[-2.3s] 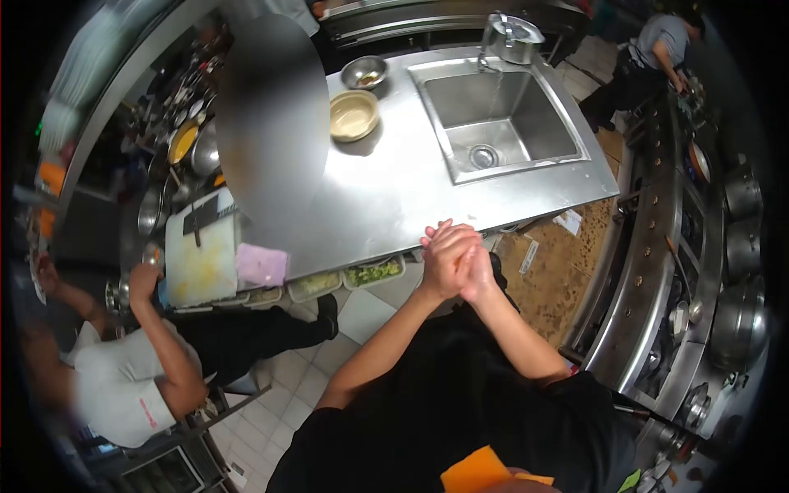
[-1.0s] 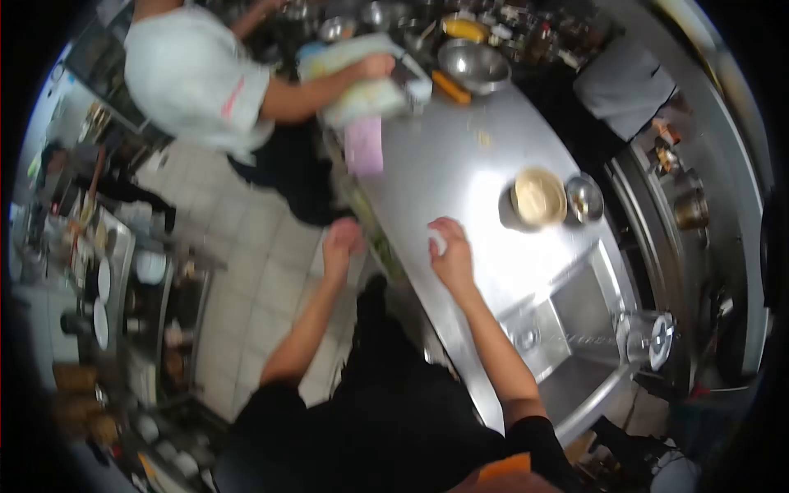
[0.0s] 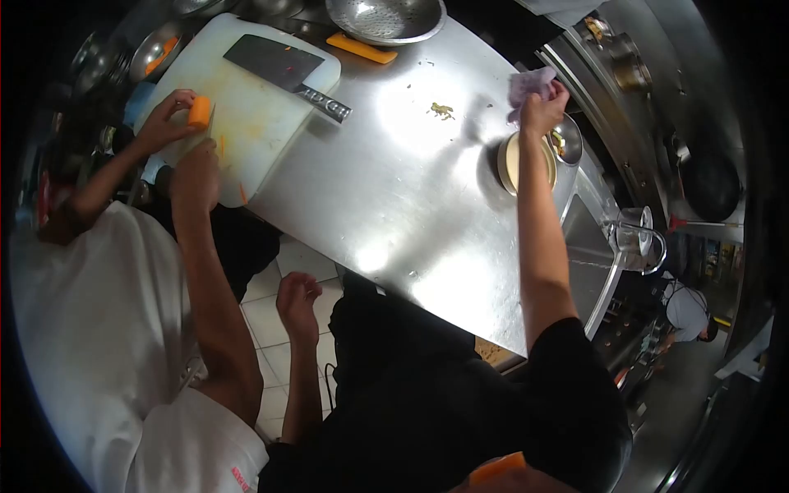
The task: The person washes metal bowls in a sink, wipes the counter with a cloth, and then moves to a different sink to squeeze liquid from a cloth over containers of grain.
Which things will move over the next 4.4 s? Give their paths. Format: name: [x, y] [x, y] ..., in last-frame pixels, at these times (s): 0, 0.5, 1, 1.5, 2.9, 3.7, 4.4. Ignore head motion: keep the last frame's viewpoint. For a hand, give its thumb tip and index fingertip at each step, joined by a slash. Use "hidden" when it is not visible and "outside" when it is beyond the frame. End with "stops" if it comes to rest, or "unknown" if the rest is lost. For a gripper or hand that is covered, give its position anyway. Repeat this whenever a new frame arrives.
pink cleaning cloth: [530, 89] [437, 99] [317, 198] [463, 63] [354, 193] stops
orange carrot slice: [497, 468] [497, 468] [497, 468] [497, 468] [553, 414] [612, 425] [651, 332]
left hand: [299, 281]/[302, 273] [269, 255]/[261, 233] [270, 240]/[257, 220] [259, 233]/[248, 210] [356, 299]/[367, 315] [603, 337]/[598, 352] [637, 313]/[632, 322]
right hand: [537, 93]/[546, 83] [449, 121]/[440, 92] [348, 202]/[333, 172] [449, 71]/[450, 48] [596, 404]/[585, 430] [643, 396]/[648, 402] [661, 323]/[661, 327]

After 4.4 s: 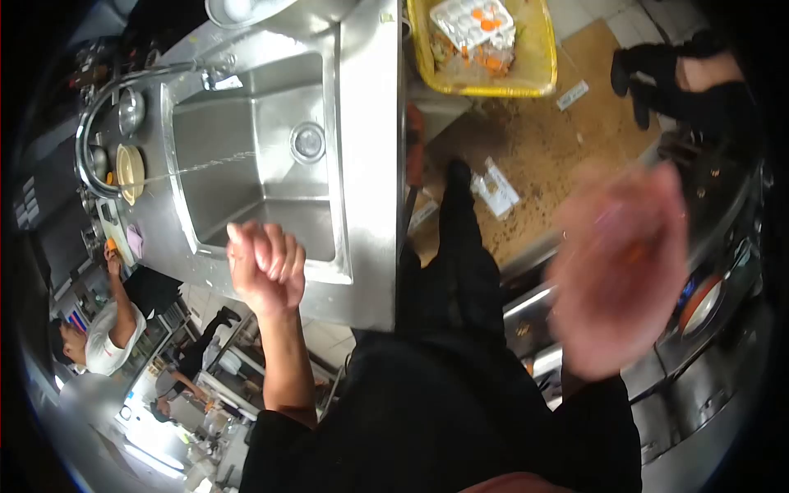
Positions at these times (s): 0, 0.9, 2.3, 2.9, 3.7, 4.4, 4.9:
pink cleaning cloth: [134, 240] [134, 240] [134, 240] [134, 240] [145, 265] [124, 236] [141, 267]
left hand: [233, 226]/[260, 256] [200, 136]/[205, 131] [194, 150]/[195, 143] [170, 206]/[162, 200] [148, 265]/[143, 255] [131, 290]/[121, 283] [142, 300]/[134, 288]
right hand: [681, 202]/[662, 247] [237, 121]/[222, 81] [230, 116]/[233, 109] [256, 67]/[262, 72] [148, 287]/[147, 281] [130, 243]/[121, 229] [155, 272]/[145, 259]

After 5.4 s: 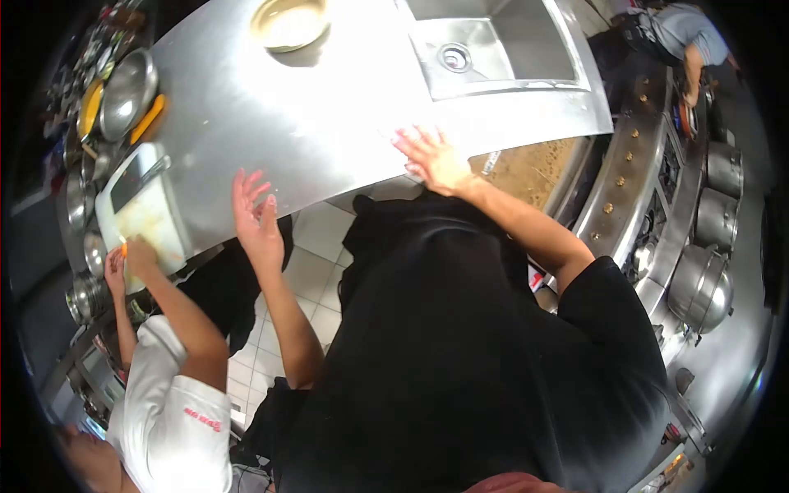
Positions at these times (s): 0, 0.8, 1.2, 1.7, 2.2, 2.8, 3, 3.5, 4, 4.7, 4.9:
pink cleaning cloth: [417, 154] [473, 114] [368, 1] [245, 183] [235, 263] [182, 185] [179, 218] stops
left hand: [272, 195]/[243, 168] [393, 219]/[361, 208] [357, 288]/[327, 283] [303, 314]/[278, 313] [328, 329]/[306, 330] [322, 311]/[296, 310] [314, 307]/[287, 305] [365, 188]/[337, 173] [512, 4]/outside [488, 25]/[488, 25] [488, 42]/[477, 40]
right hand: [411, 163]/[396, 135] [498, 130]/[482, 123] [371, 18]/[355, 1] [242, 169]/[218, 180] [227, 254]/[218, 264] [164, 192]/[160, 190] [160, 200]/[159, 179] outside [460, 1]/outside outside [477, 56]/[469, 51]

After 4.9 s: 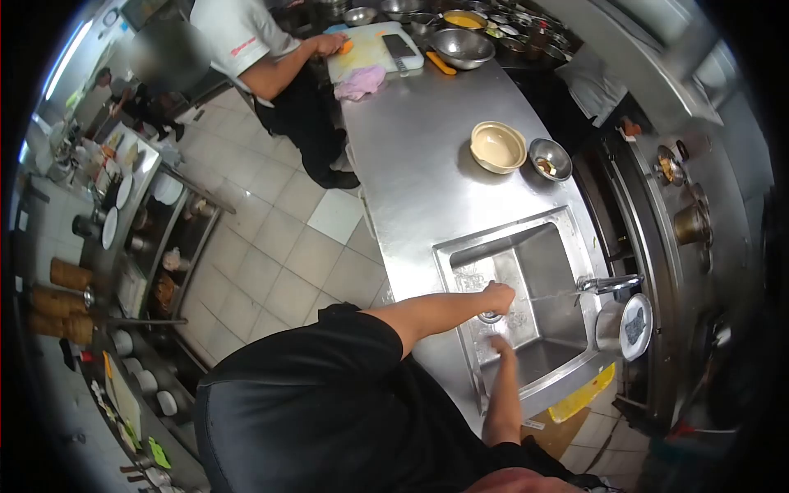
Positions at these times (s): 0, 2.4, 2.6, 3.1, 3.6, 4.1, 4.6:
left hand: [503, 307]/[503, 299] [177, 70]/[178, 70] [177, 69]/[177, 69] [167, 56]/[167, 55] [146, 80]/[146, 80] [114, 124]/[114, 125] [94, 135]/[93, 136]
right hand: [496, 326]/[500, 320] [214, 64]/[215, 63] [187, 53]/[187, 58] [216, 66]/[222, 66] [181, 79]/[185, 80] [136, 107]/[138, 108] [98, 128]/[97, 129]

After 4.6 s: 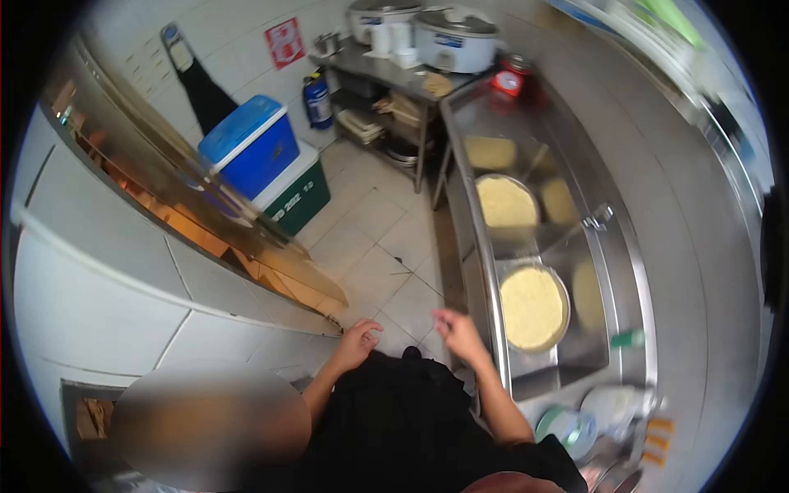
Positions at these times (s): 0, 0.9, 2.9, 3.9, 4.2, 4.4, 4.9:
large cream cloth: hidden hidden [545, 76] [580, 320] [551, 309] [569, 317] [626, 217]
left hand: [374, 337]/[378, 328] [426, 53]/[428, 52] [524, 138]/[535, 158] [631, 294]/[641, 292] [612, 274]/[616, 270] [599, 275]/[607, 267] [612, 187]/[608, 186]
right hand: [438, 324]/[436, 312] outside [579, 67]/[592, 71] [545, 332]/[546, 330] [524, 331]/[525, 324] [553, 353]/[553, 348] [641, 253]/[650, 256]

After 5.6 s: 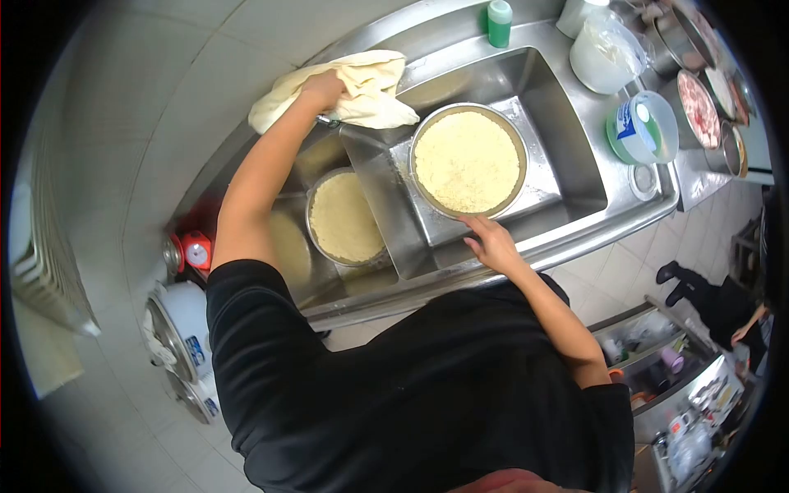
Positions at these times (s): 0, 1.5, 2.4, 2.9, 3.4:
large cream cloth: [345, 91] [258, 93] [416, 241] [451, 226] [330, 343]
left hand: [330, 96]/[341, 88] [249, 103]/[231, 82] [281, 223]/[320, 178] [364, 277]/[420, 145] [350, 359]/[311, 308]
right hand: [472, 235]/[463, 214] [279, 173]/[257, 67] [429, 284]/[431, 214] [448, 280]/[569, 144] [458, 473]/[371, 364]

